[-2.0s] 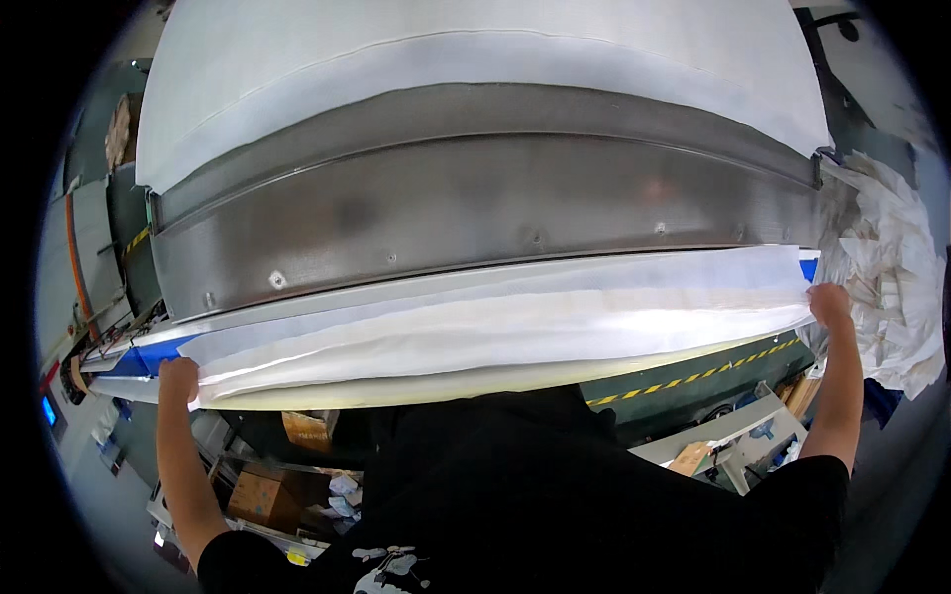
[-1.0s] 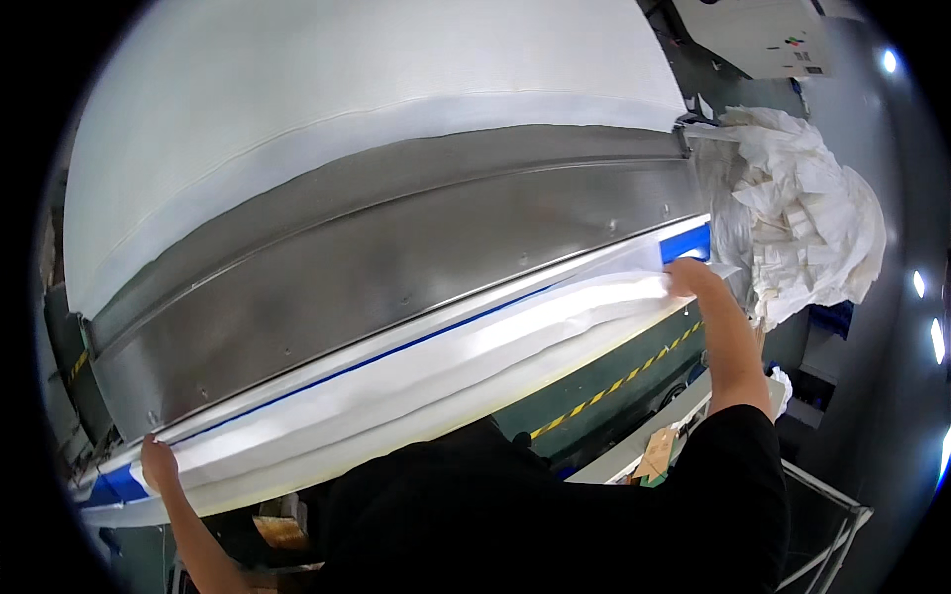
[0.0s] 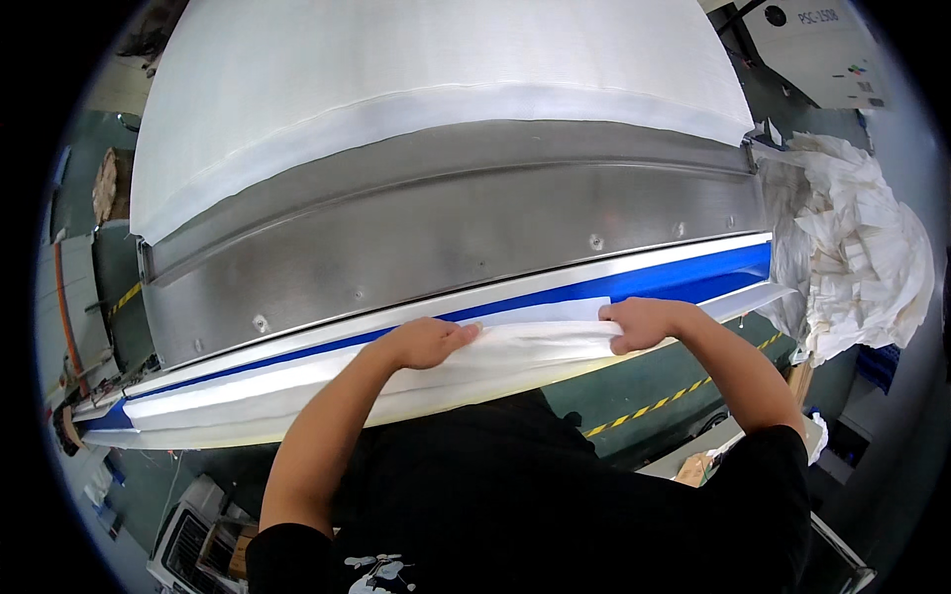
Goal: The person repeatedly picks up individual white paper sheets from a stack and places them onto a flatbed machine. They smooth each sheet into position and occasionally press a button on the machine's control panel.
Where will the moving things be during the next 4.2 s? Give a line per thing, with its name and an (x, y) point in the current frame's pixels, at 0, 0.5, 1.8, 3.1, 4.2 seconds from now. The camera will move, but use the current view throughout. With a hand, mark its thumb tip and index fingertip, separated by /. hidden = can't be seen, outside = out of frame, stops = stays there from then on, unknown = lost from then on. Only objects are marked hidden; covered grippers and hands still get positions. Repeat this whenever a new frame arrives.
white pleated paper sheet: (349, 379) (315, 378) (315, 378) hidden hidden
left hand: (470, 330)/(460, 338) (309, 301)/(315, 298) unknown
right hand: (618, 349)/(609, 331) (582, 335)/(591, 328) (496, 342)/(509, 340) (502, 340)/(516, 341) (501, 342)/(514, 346)

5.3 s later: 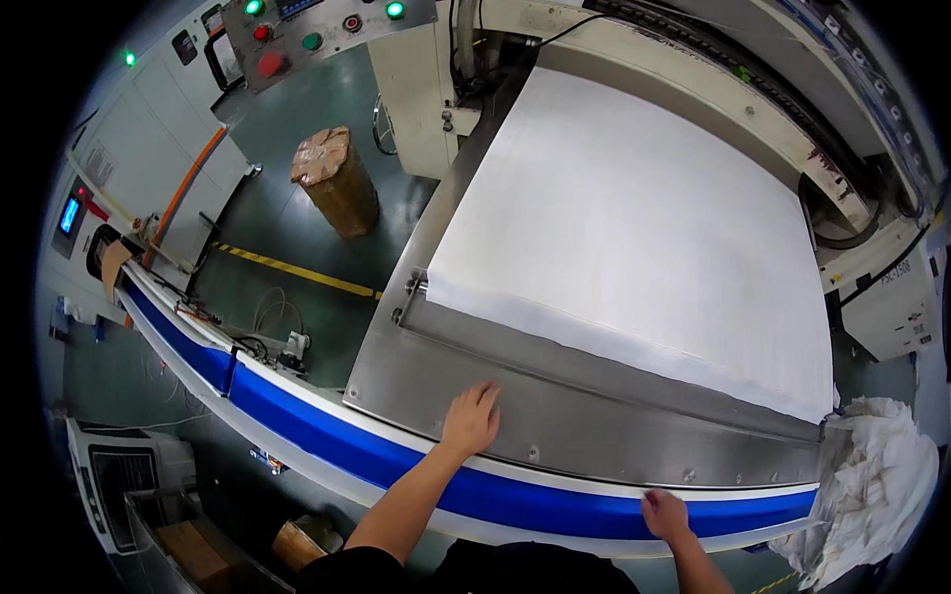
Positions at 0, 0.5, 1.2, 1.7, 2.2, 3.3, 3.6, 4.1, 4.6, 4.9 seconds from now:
white pleated paper sheet: hidden hidden (530, 320) (530, 330) (559, 342) (682, 394) (691, 384) (674, 441) (607, 527) (582, 525)
left hand: (495, 412)/(497, 389) (499, 406)/(494, 385) (461, 330)/(456, 303) (447, 306)/(444, 286) (429, 315)/(436, 292) (351, 266)/(350, 262) (381, 261)/(381, 258) (312, 326)/(321, 321) (326, 449)/(320, 445) (303, 422)/(295, 410)
right hand: (644, 501)/(648, 498) (511, 310)/(515, 306) (479, 267)/(481, 268) (477, 267)/(481, 267) (581, 328)/(586, 329) (812, 412)/(811, 409) (833, 421)/(831, 411) (846, 469)/(843, 459) (805, 515)/(809, 518) (806, 519)/(806, 518)

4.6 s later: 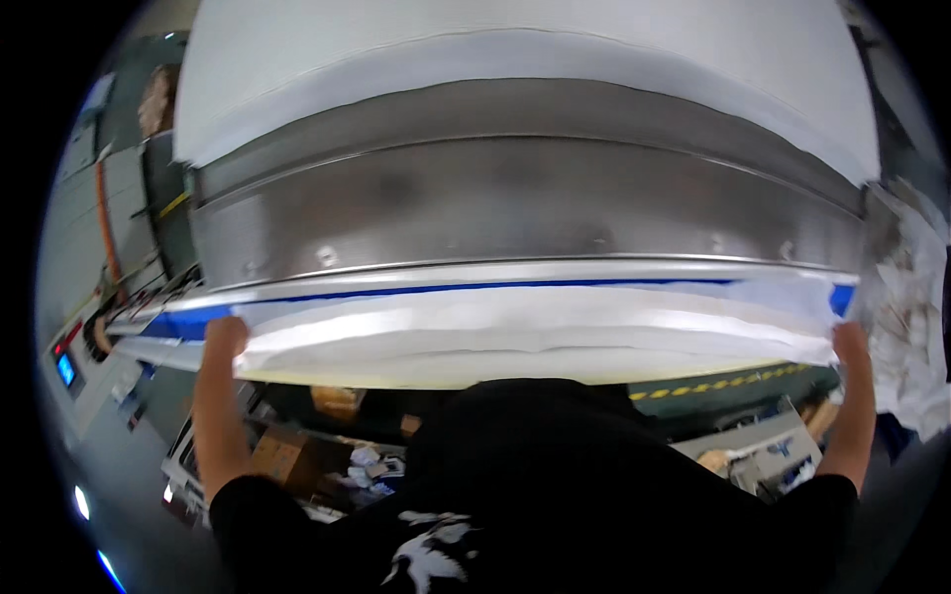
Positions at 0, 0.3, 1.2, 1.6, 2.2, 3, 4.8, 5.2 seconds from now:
white pleated paper sheet: (528, 321) (485, 326) (470, 323) (331, 339) (284, 344) (266, 348) (111, 337) hidden
left hand: (235, 342)/(233, 340) (211, 334)/(206, 328) (235, 271)/(232, 260) (398, 305)/(398, 284) (441, 360)/(441, 328) (436, 357)/(446, 349) (266, 198)/(254, 183) (205, 165)/(185, 154)
right hand: (834, 331)/(838, 337) (834, 338)/(834, 335) (711, 324)/(713, 305) (567, 340)/(585, 318) (484, 358)/(497, 336) (435, 281)/(420, 312) (206, 119)/(215, 114) (206, 115)/(215, 109)

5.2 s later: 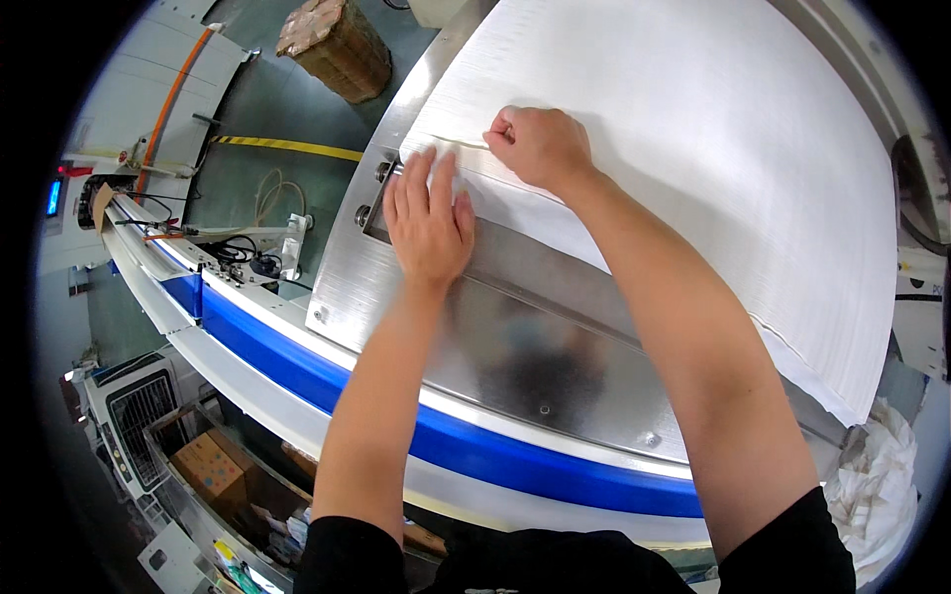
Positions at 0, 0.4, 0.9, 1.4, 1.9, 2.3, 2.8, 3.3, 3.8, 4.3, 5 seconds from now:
white pleated paper sheet: (557, 223) (559, 227) (617, 272) (678, 320) (676, 340) (710, 331) (630, 464) (594, 478) (595, 469) (591, 484) (489, 451)
left hand: (464, 195)/(454, 156) (453, 198)/(449, 167) (407, 211)/(421, 180) (367, 148)/(371, 145) (338, 152)/(327, 148) (315, 144)/(335, 126) (273, 345)/(282, 333) (289, 371)/(284, 362) (320, 341)/(318, 323) (487, 390)/(493, 374) (500, 381)/(501, 365)
right hand: (499, 136)/(503, 138) (497, 136)/(504, 137) (708, 291)/(711, 300) (844, 381)/(832, 394) (844, 415)/(845, 408) (871, 438)/(873, 426) (824, 506)/(824, 497) (796, 519)/(798, 521) (761, 524)/(762, 505) (726, 532)/(726, 516) (703, 517)/(701, 504)

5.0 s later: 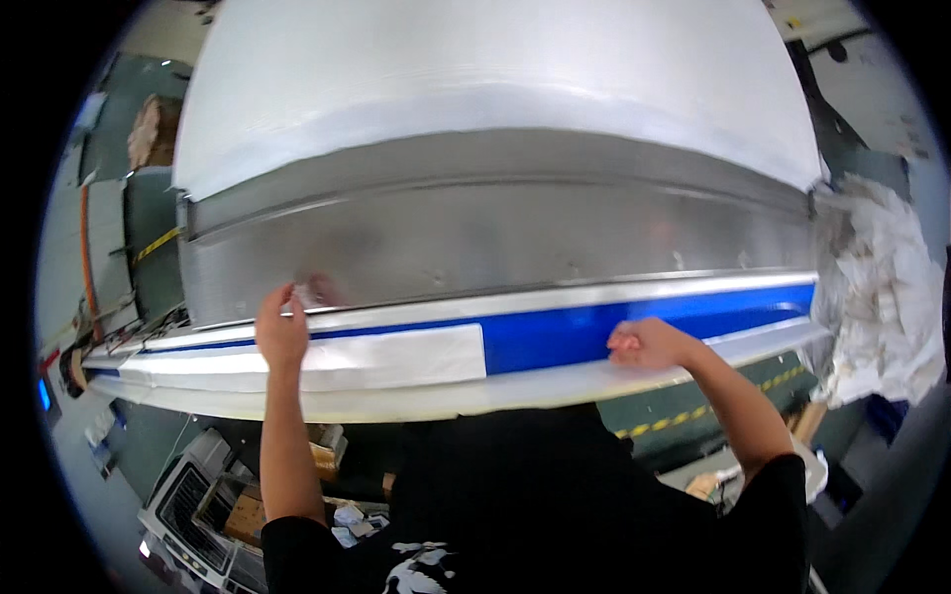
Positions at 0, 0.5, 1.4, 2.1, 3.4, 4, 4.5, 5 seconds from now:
white pleated paper sheet: hidden hidden (319, 144) (327, 144) (510, 146) (544, 172) (537, 147) (522, 334)
left hand: (295, 298)/(292, 286) (271, 224)/(253, 208) (225, 194)/(204, 180) (213, 180)/(202, 162) (200, 191)/(204, 184) (170, 211)/(170, 205) (145, 214)/(154, 200) (181, 361)/(187, 349)
right hand: (616, 360)/(615, 346) (401, 208)/(412, 202) (225, 132)/(232, 126) (222, 138)/(231, 128) (708, 120)/(709, 138) (798, 187)/(798, 182) (845, 205)/(841, 191) (824, 307)/(820, 301)

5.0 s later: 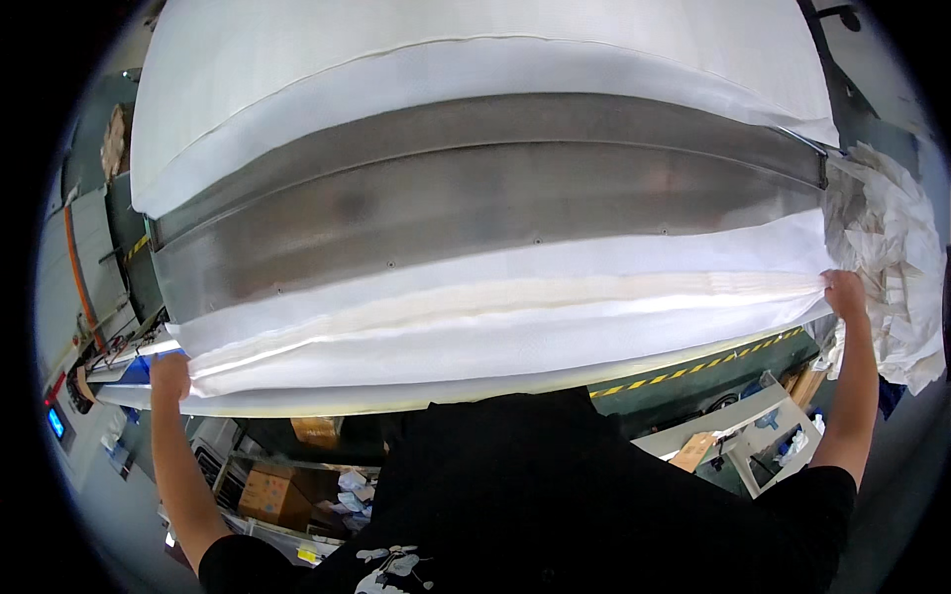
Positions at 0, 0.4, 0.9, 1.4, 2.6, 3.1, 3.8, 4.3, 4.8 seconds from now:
white pleated paper sheet: (505, 309) (492, 331) (432, 338) (441, 338) (438, 339) (445, 333) (458, 324) stops
left hand: (178, 377)/(181, 364) (209, 389)/(208, 385) (184, 374)/(184, 367) (202, 370)/(205, 355) (188, 390)/(185, 386) (181, 357)/(178, 348) (215, 305)/(211, 293) (211, 234)/(195, 224) (218, 229)/(204, 216)
right hand: (829, 285)/(825, 277) (804, 303)/(807, 306) (792, 306)/(793, 298) (805, 307)/(806, 303) (802, 308)/(803, 301) (797, 314)/(799, 308) (716, 301)/(717, 284) (571, 218)/(580, 214) (166, 156)/(174, 148)

